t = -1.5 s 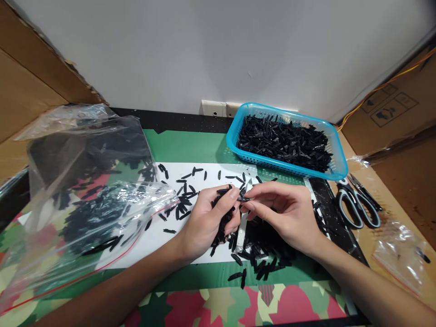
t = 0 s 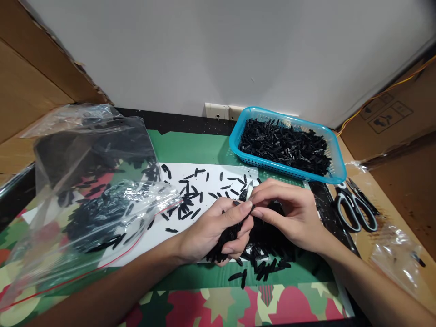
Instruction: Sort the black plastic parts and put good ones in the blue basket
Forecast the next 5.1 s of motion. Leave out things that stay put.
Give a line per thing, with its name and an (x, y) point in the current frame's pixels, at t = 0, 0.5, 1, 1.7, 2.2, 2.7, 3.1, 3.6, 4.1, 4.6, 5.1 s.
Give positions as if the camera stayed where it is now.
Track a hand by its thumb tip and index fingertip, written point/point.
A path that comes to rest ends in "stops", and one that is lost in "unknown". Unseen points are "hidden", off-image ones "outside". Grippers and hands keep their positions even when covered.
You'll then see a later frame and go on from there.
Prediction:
bunch of black plastic parts: (223, 240) (222, 232) (224, 230) (223, 230) (223, 232) (222, 258) (221, 242) (223, 236) (223, 234) (223, 234) (222, 230)
small black plastic part: (253, 206) (251, 201) (250, 203) (250, 202) (281, 168) hidden hidden hidden hidden hidden hidden
left hand: (253, 201)/(236, 237) (247, 195)/(237, 225) (248, 196)/(238, 221) (248, 194)/(237, 222) (249, 196)/(236, 224) (266, 229)/(252, 240) (252, 207)/(236, 232) (250, 202)/(237, 227) (250, 199)/(239, 225) (248, 199)/(238, 224) (246, 192)/(237, 219)
right hand: (253, 212)/(249, 208) (251, 209)/(254, 203) (247, 215)/(250, 203) (248, 214)/(249, 205) (287, 176)/(282, 171) (250, 221)/(233, 223) (254, 212)/(257, 208) (253, 209)/(255, 203) (249, 217)/(251, 203) (248, 209)/(249, 204) (294, 160)/(289, 147)

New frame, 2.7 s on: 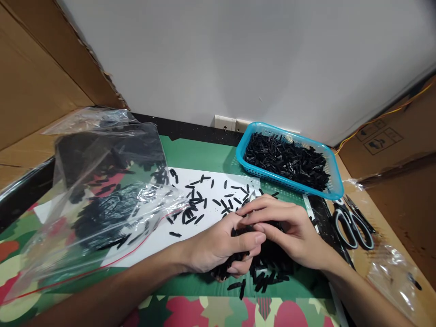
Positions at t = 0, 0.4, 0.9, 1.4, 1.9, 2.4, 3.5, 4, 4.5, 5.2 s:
bunch of black plastic parts: (228, 261) (227, 246) (229, 240) (229, 239) (228, 239) (228, 235) (226, 233) (227, 237) (228, 239) (229, 240)
small black plastic part: hidden hidden hidden hidden hidden hidden (250, 211) (250, 212) (252, 216) (254, 219)
left hand: (271, 236)/(256, 246) (258, 215)/(241, 238) (255, 209)/(242, 233) (255, 207)/(244, 231) (253, 207)/(242, 230) (252, 200)/(242, 226) (250, 197)/(241, 222) (254, 201)/(241, 224) (255, 206)/(250, 229) (256, 208)/(252, 231)
right hand: (255, 228)/(240, 228) (260, 219)/(262, 216) (259, 216)/(260, 211) (255, 224)/(256, 211) (254, 216)/(254, 212) (296, 173)/(292, 161) (258, 208)/(258, 215) (254, 209)/(255, 217) (253, 218)/(255, 228) (253, 213)/(253, 231)

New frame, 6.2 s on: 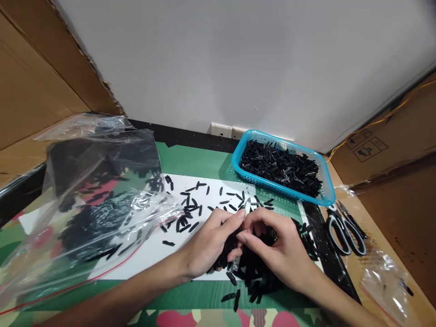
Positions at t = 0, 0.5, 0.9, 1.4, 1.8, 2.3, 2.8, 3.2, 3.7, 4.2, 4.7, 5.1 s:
bunch of black plastic parts: (225, 249) (221, 240) (223, 242) (223, 244) (223, 244) (223, 242) (226, 245) (227, 243) (225, 244) stops
small black plastic part: hidden (242, 222) (246, 216) (245, 219) (246, 220) (287, 179) hidden hidden hidden hidden hidden hidden
small black plastic part: hidden hidden hidden hidden hidden hidden hidden (243, 222) (244, 219) (246, 221) (250, 223) (254, 218)
left hand: (247, 209)/(242, 244) (241, 204)/(238, 226) (246, 207)/(237, 233) (249, 212)/(236, 236) (251, 213)/(236, 238) (246, 205)/(235, 231) (242, 208)/(240, 227) (241, 207)/(239, 231) (245, 207)/(239, 234) (248, 214)/(239, 241) (250, 215)/(238, 243) (246, 211)/(236, 238)
right hand: (240, 233)/(245, 236) (252, 226)/(249, 228) (250, 216)/(252, 220) (247, 220)/(248, 226) (244, 231)/(248, 226) (290, 183)/(289, 182) (238, 235)/(245, 236) (244, 222)/(246, 232) (245, 220)/(247, 224) (245, 221)/(246, 227) (244, 227)/(249, 227) (262, 221)/(260, 226)

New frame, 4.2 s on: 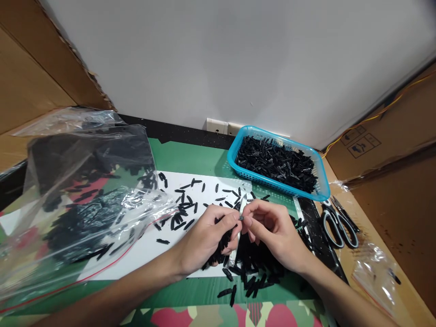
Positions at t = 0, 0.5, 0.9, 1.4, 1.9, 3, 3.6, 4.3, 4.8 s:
small black plastic part: (241, 218) (245, 220) (250, 215) hidden hidden hidden hidden hidden hidden
left hand: (243, 211)/(234, 239) (245, 211)/(233, 240) (242, 208)/(232, 235) (236, 204)/(231, 229) (235, 204)/(232, 226) (246, 209)/(233, 238) (240, 206)/(231, 232) stops
right hand: (240, 218)/(242, 224) (239, 224)/(245, 224) (257, 218)/(256, 222) (245, 224)/(240, 217) (242, 222)/(238, 228) (241, 218)/(244, 228) (244, 216)/(242, 220) (287, 181)/(285, 174) (237, 239)/(231, 239)

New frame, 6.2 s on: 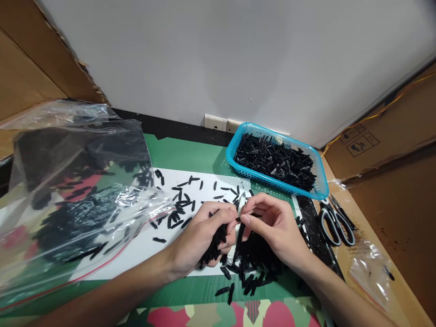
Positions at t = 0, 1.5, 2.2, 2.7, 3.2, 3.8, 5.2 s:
bunch of black plastic parts: (215, 243) (212, 236) (200, 224) (210, 234) (213, 237) (214, 238) (210, 239)
long white nail file: (237, 229) (237, 228) (274, 214) (294, 203) (292, 209) (290, 208) (268, 266)
small black plastic part: (238, 219) (236, 207) (224, 194) (234, 205) (237, 209) stops
left hand: (239, 209)/(229, 230) (236, 201)/(221, 224) (223, 188)/(210, 212) (234, 198)/(217, 223) (237, 202)/(220, 228) (238, 202)/(220, 228) (237, 202)/(221, 224)
right hand: (240, 219)/(246, 217) (244, 218)/(238, 215) (269, 194)/(260, 196) (261, 204)/(271, 202) (257, 213)/(257, 213) (255, 214)/(256, 213) (250, 230)/(234, 228)

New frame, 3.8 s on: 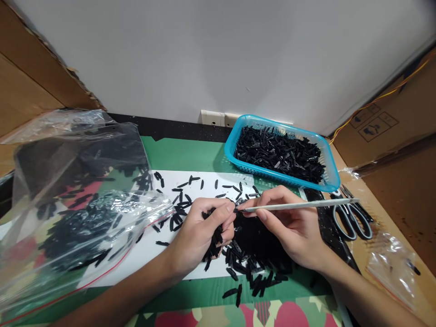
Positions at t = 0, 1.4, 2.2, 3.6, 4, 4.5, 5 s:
bunch of black plastic parts: (215, 241) (211, 243) (211, 250) (220, 252) (219, 251) (214, 243) (221, 248)
long white nail file: (296, 205) (275, 270) (283, 239) (257, 223) stops
small black plastic part: (237, 210) (236, 210) (243, 219) (247, 226) (246, 220) hidden hidden
left hand: (238, 201)/(222, 230) (238, 201)/(222, 225) (242, 210)/(222, 238) (254, 219)/(233, 247) (252, 214)/(232, 241) (238, 201)/(226, 227) (242, 207)/(236, 217)
right hand: (257, 213)/(258, 213) (254, 230)/(236, 229) (263, 202)/(256, 205) (248, 224)/(260, 252) (247, 219)/(250, 239) (277, 181)/(276, 174) (239, 241)/(229, 241)

